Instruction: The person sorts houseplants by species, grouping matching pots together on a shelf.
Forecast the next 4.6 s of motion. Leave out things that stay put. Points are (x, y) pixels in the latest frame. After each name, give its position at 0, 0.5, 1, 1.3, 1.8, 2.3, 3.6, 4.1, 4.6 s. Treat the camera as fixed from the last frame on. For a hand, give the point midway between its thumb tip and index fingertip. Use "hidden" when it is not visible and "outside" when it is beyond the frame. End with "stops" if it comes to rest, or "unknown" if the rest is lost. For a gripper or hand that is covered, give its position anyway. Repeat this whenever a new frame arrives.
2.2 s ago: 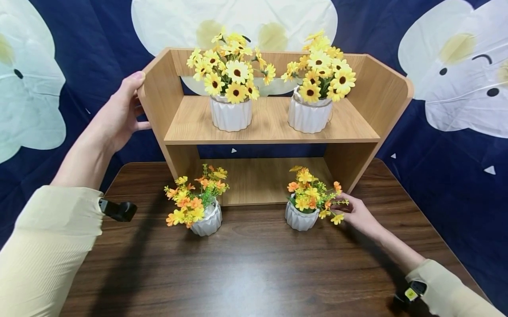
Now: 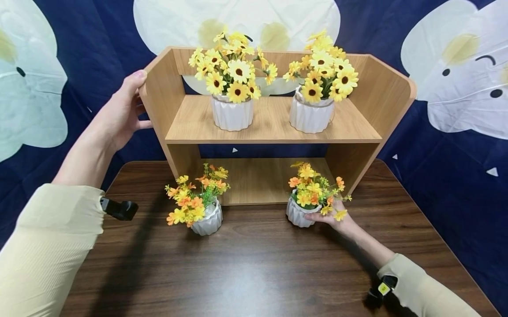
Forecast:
white pot of orange and yellow flowers: (306, 200) (306, 184) (304, 180) (303, 177) (302, 173) stops
right hand: (305, 201) (302, 188) unknown

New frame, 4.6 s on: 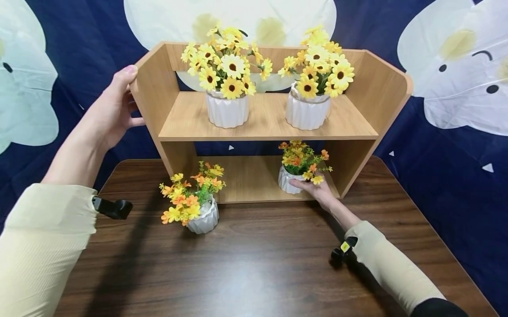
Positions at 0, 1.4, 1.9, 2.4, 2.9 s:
right hand: (286, 174) (301, 183) (300, 195) (285, 201) (268, 202)

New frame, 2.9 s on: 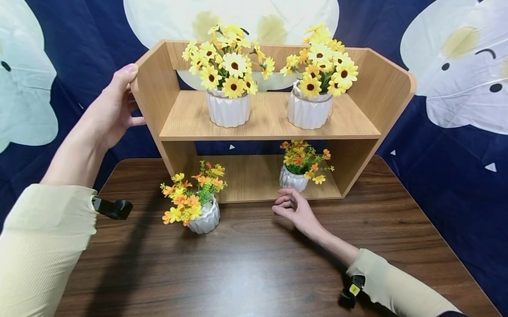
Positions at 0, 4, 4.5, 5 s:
white pot of orange and yellow flowers: (199, 203) (199, 203) (202, 201) (212, 196)
right hand: (269, 201) (193, 210) (199, 209) (213, 201)

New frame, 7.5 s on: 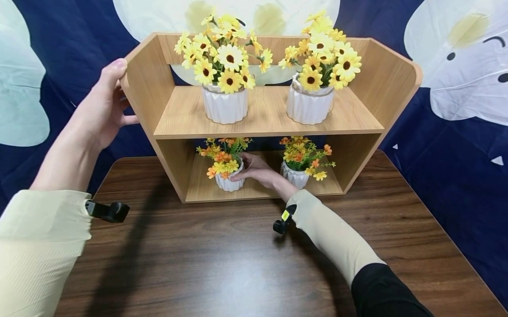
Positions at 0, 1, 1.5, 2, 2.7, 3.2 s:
right hand: (225, 168) (226, 167) (230, 166) (235, 171) (246, 182) (255, 187)

